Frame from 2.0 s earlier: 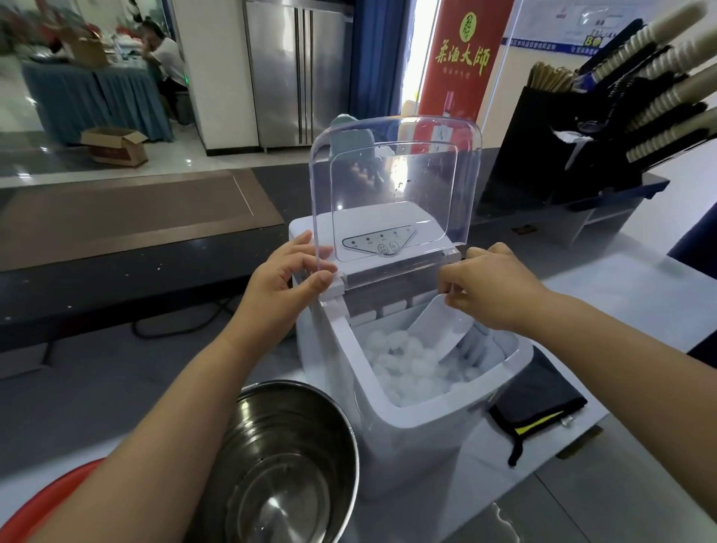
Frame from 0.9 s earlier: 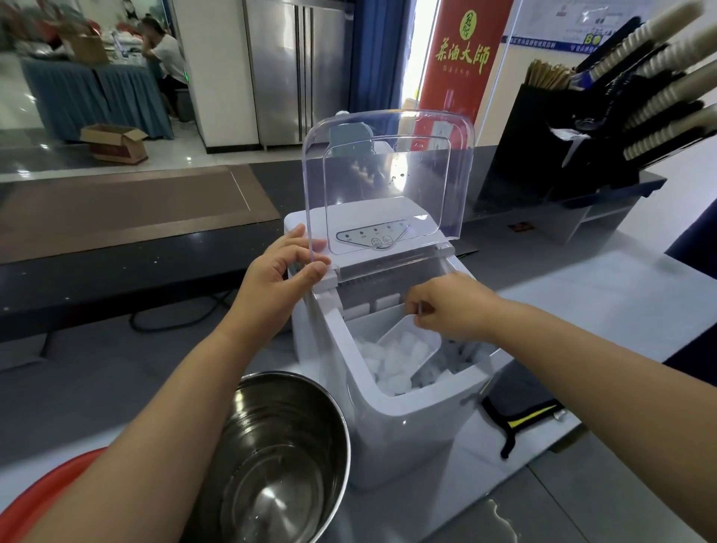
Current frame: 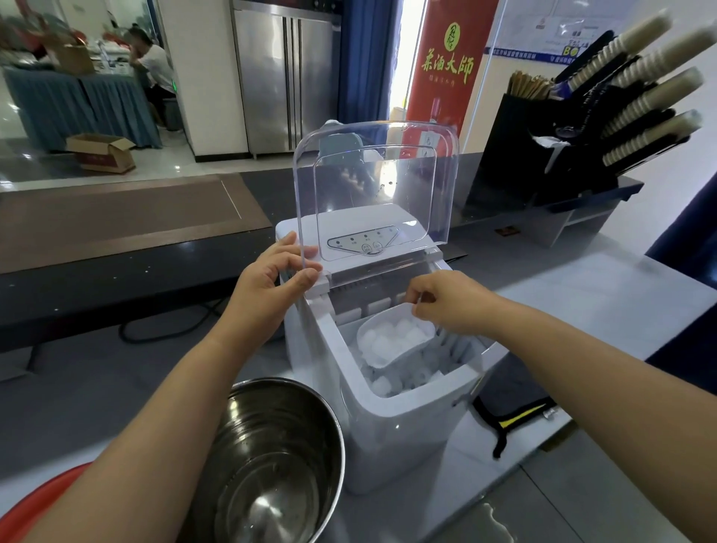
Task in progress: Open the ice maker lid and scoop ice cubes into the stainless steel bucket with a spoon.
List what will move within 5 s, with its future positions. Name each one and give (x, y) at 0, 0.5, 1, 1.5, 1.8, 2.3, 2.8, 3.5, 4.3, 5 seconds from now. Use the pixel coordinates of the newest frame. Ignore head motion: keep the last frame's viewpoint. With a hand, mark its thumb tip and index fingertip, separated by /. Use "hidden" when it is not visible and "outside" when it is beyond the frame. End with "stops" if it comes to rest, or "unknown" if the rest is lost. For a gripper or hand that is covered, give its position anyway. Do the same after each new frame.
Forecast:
white plastic ice scoop: (395, 335) (370, 332) (249, 404) (217, 456) (217, 489) (222, 467) (325, 332) (406, 329) (391, 354) (388, 361)
scoopful of ice cubes: (393, 339) (367, 336) (247, 407) (217, 461) (212, 497) (251, 507) stops
left hand: (314, 272)/(320, 274) (299, 279)/(307, 258) (209, 399)/(207, 406) (174, 399)/(173, 413) (174, 400)/(174, 411) (180, 383)/(180, 389) (244, 311)/(247, 313) (311, 278)/(316, 268) stops
right hand: (413, 306)/(409, 310) (392, 309)/(391, 315) (290, 378)/(278, 384) (261, 414)/(249, 420) (244, 447)/(242, 443) (232, 418)/(233, 406) (345, 303)/(347, 300) (410, 290)/(407, 285) (392, 318)/(388, 321) (394, 331)/(386, 336)

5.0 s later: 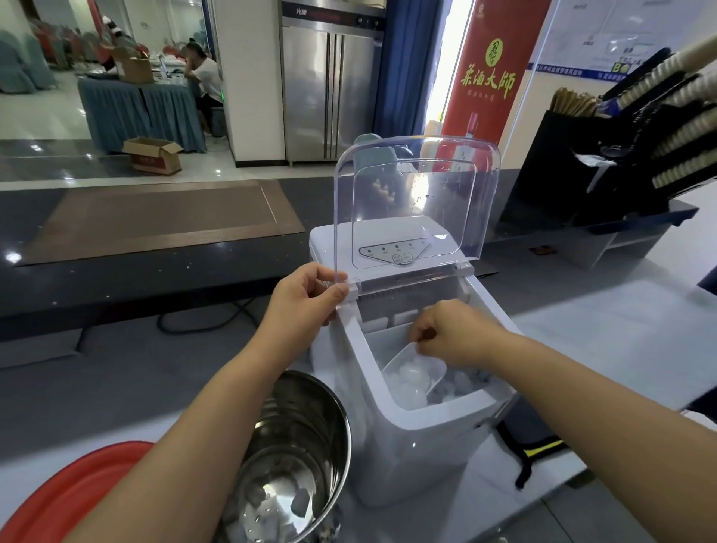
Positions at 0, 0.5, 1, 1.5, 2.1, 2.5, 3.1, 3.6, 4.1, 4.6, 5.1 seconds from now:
white plastic ice scoop: (412, 374) (419, 368) (418, 341) (306, 374) (237, 469) (240, 482) (263, 417) (414, 315) (459, 328) (439, 353) (422, 377)
left hand: (343, 285)/(347, 280) (337, 285)/(346, 278) (293, 289)/(306, 286) (215, 309)/(232, 308) (154, 333)/(168, 334) (159, 337)/(173, 338) (224, 305)/(240, 303) (312, 296)/(317, 289) (340, 287)/(344, 277) stops
right hand: (420, 344)/(411, 349) (434, 341)/(425, 347) (440, 326)/(433, 328) (347, 364)/(337, 367) (281, 431)/(275, 427) (275, 429)/(272, 428) (289, 370)/(286, 369) (441, 297)/(444, 298) (501, 295)/(488, 311) (444, 332)/(441, 334) (426, 347)/(423, 352)

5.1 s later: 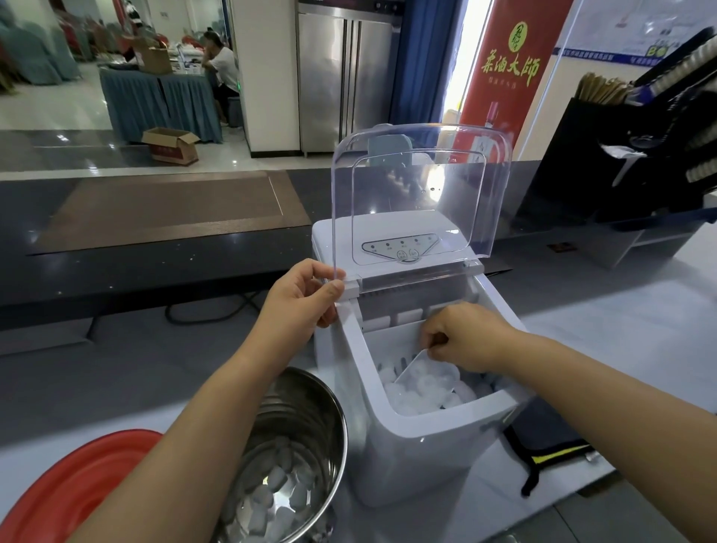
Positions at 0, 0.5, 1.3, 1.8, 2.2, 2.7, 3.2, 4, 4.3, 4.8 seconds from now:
white plastic ice scoop: (425, 380) (413, 381) (421, 360) (406, 346) (292, 389) (239, 446) (237, 479) (262, 415) (365, 349) (458, 346)
left hand: (341, 281)/(344, 278) (339, 280)/(343, 276) (339, 281)/(343, 277) (299, 293)/(314, 283) (232, 316)/(249, 315) (179, 333)/(195, 332) (172, 330)/(188, 330) (231, 303)/(247, 302) (287, 302)/(296, 298) (334, 281)/(333, 268)
right hand: (430, 348)/(426, 353) (421, 349)/(413, 353) (440, 339)/(435, 341) (424, 329)/(424, 332) (327, 370)/(320, 376) (288, 414)/(271, 420) (266, 431)/(262, 428) (294, 360)/(286, 359) (396, 315)/(394, 319) (470, 305)/(467, 307)

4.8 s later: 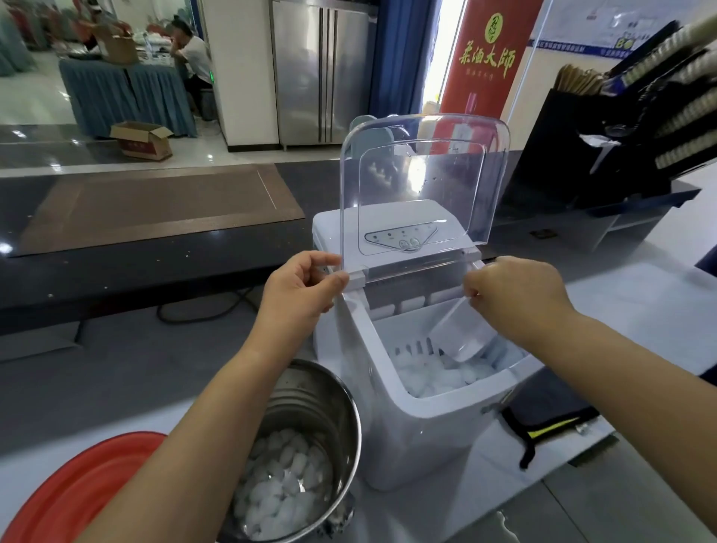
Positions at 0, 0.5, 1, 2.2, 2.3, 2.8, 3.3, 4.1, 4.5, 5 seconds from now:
white plastic ice scoop: (463, 330) (444, 335) (435, 359) (428, 351) (429, 349) (437, 338) (358, 365) (250, 450) (245, 465) (272, 428)
left hand: (343, 272)/(342, 259) (350, 267)/(351, 265) (349, 266)/(351, 265) (348, 268)/(351, 267) (349, 267)/(351, 266) (321, 279)/(326, 265) (252, 301)/(266, 291) (193, 315)/(209, 308) (186, 314)/(203, 308) (220, 299)/(239, 293)
right hand: (473, 291)/(469, 292) (471, 332)/(460, 327) (436, 315)/(432, 320) (438, 326)/(439, 330) (440, 324)/(441, 327) (452, 321)/(455, 327) (394, 356)/(390, 362) (305, 423)/(296, 419) (289, 415)/(274, 423) (303, 376)/(298, 377)

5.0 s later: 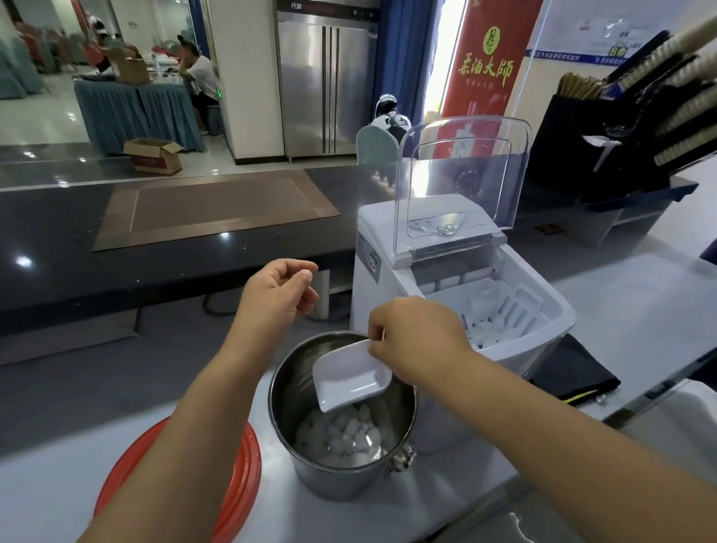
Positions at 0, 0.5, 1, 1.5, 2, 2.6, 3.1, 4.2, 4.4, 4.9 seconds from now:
white plastic ice scoop: (351, 375) (450, 286) (487, 306) (460, 325) (457, 333) (457, 326) (469, 305) (322, 401) (321, 402) (346, 363)
left hand: (302, 271)/(317, 266) (356, 268)/(358, 258) (392, 265)/(388, 253) (401, 252)/(402, 244) (398, 253)/(402, 247) (397, 253)/(402, 248) (387, 256)/(389, 242) (274, 280)/(287, 277) (262, 280)/(276, 277) (284, 271)/(297, 269)
right hand: (374, 332)/(368, 335) (476, 264)/(478, 269) (504, 268)/(503, 276) (467, 291)/(464, 296) (460, 310)/(472, 308) (470, 312)/(475, 311) (487, 293)/(494, 296) (360, 378)/(353, 377) (352, 372)/(346, 369) (368, 322)/(361, 324)

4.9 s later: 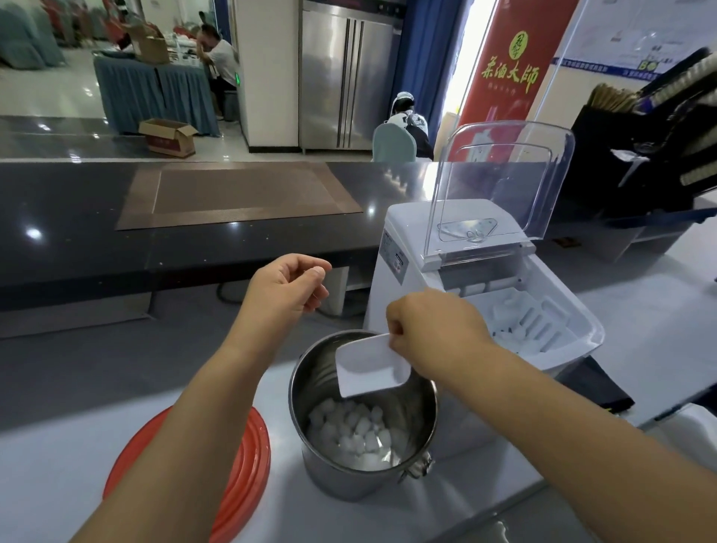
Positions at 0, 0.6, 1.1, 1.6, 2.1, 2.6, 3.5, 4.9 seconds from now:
white plastic ice scoop: (372, 365) (479, 299) (534, 303) (542, 327) (526, 332) (507, 345) (494, 341) (422, 344)
left hand: (316, 266)/(330, 266) (395, 267)/(401, 261) (432, 261)/(429, 248) (429, 259)/(429, 249) (428, 260)/(428, 250) (428, 260)/(431, 251) (427, 263)/(430, 251) (352, 268)/(361, 263)
right hand: (398, 325)/(390, 326) (503, 273)/(511, 278) (568, 297)/(564, 288) (539, 291)/(542, 304) (528, 314)/(532, 310) (501, 307)/(497, 311) (511, 319)/(518, 323) (465, 334)/(468, 339)

